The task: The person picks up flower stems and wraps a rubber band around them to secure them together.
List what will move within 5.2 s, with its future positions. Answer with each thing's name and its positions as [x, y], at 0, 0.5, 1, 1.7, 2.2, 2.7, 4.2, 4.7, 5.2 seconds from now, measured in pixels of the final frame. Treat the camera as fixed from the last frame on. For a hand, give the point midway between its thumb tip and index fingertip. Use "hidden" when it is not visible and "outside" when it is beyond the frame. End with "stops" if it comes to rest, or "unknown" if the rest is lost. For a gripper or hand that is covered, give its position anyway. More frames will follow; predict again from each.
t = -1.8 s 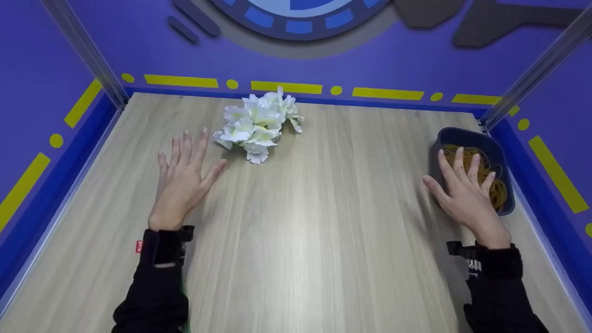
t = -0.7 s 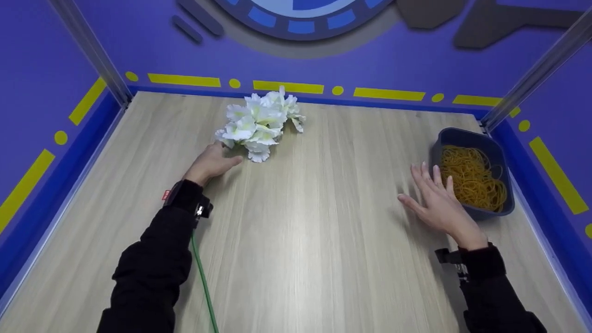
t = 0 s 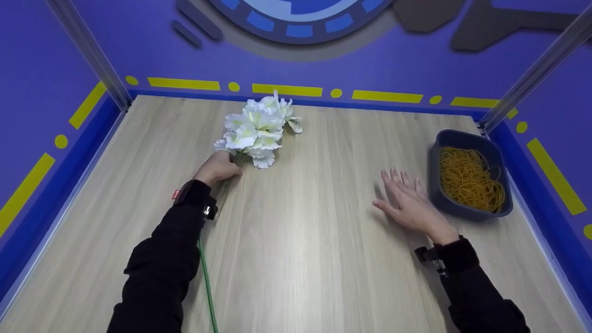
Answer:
bunch of white flowers with green stems: [251, 136] [231, 135] [223, 131] [219, 130] [222, 135] [238, 148] [247, 154] [242, 156] [232, 157]
left hand: [242, 175] [246, 160] [238, 154] [249, 153] [266, 157] [284, 167] [288, 165] [282, 166] [271, 163]

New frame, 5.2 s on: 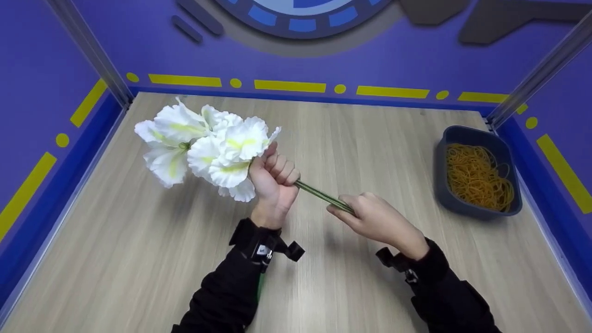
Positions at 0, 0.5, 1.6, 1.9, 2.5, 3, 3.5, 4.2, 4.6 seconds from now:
bunch of white flowers with green stems: [233, 156] [219, 156] stops
yellow rubber band: hidden hidden hidden hidden hidden hidden hidden [448, 161] [411, 171]
left hand: [273, 162] [262, 159] stops
right hand: [343, 217] [354, 217] [480, 181] [482, 187] [468, 197] [472, 184] [480, 173] [464, 158] [431, 169]

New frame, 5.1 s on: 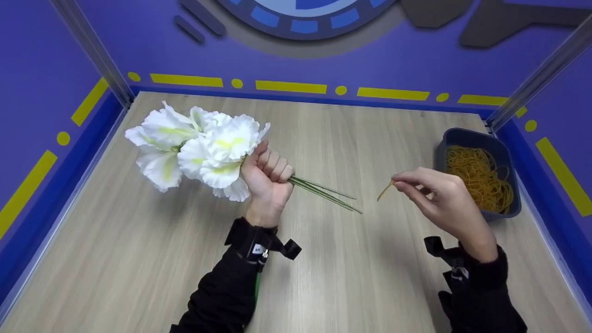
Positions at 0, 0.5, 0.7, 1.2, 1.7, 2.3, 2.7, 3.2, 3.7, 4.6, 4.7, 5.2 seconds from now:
bunch of white flowers with green stems: hidden [229, 157] [237, 158] [256, 162] [265, 164] [270, 164] [263, 162] [258, 160] [236, 162] [241, 161] [245, 160] [254, 159]
yellow rubber band: hidden [363, 204] [360, 206] [356, 210] [351, 213] [353, 201] [349, 199] [343, 207] [324, 211] [328, 212] [333, 208] [354, 200]

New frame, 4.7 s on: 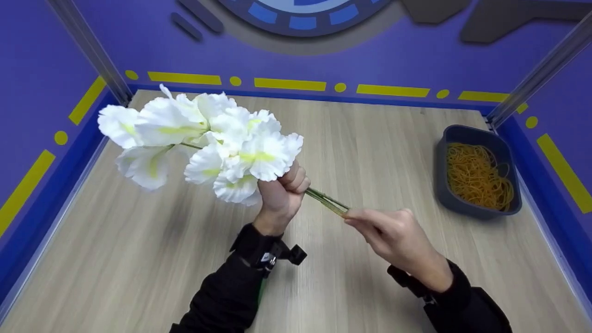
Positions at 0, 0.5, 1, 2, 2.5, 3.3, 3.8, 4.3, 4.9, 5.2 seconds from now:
bunch of white flowers with green stems: [242, 159] [252, 158] [250, 157] [231, 160] [231, 158] [250, 159] [238, 163] [220, 165] [211, 167] [220, 163]
yellow rubber band: [332, 207] [353, 198] [349, 200] [323, 212] [330, 218] [347, 215] [336, 215] [324, 207] [316, 213] [320, 215]
left hand: [281, 170] [290, 175] [292, 174] [276, 171] [276, 170] [294, 178] [286, 176] [271, 172] [262, 172] [266, 174]
right hand: [351, 224] [379, 189] [366, 185] [315, 246] [340, 250] [359, 195] [330, 212] [312, 237] [314, 252] [329, 247]

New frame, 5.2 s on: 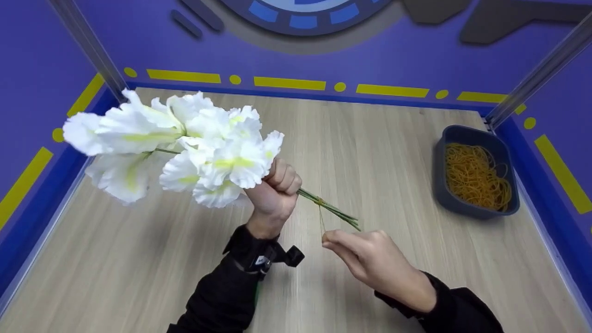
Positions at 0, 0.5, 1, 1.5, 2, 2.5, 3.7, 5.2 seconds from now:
bunch of white flowers with green stems: [220, 161] [243, 158] [218, 169] [199, 171] [202, 163] [204, 161] [211, 156] [242, 154]
yellow rubber band: [320, 214] [339, 219] [326, 212] [314, 208] [321, 200] [325, 198] [329, 206] [337, 223]
left hand: [266, 173] [287, 182] [269, 179] [252, 176] [253, 172] [251, 169] [261, 167] [289, 174]
right hand: [329, 246] [358, 205] [313, 231] [314, 241] [352, 222] [367, 217] [362, 215] [349, 226]

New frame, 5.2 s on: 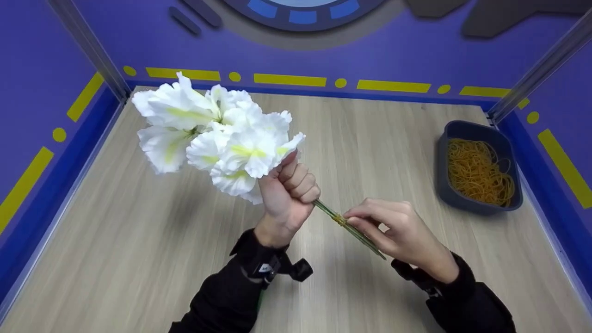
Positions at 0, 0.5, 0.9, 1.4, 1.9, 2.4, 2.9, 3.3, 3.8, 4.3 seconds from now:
bunch of white flowers with green stems: [242, 153] [242, 153] [248, 151] [253, 150] [258, 148] [275, 126] [316, 113] [335, 130] [337, 150] [323, 161]
yellow rubber band: [339, 220] [339, 219] [340, 220] [339, 222] [337, 222] [337, 211] [332, 204] [329, 212] [325, 224] [322, 233]
left hand: [291, 171] [290, 170] [294, 170] [298, 173] [300, 172] [324, 162] [331, 178] [333, 186] [332, 199] [327, 213]
right hand: [351, 224] [346, 226] [343, 231] [343, 235] [343, 237] [343, 229] [334, 221] [329, 225] [327, 237] [328, 244]

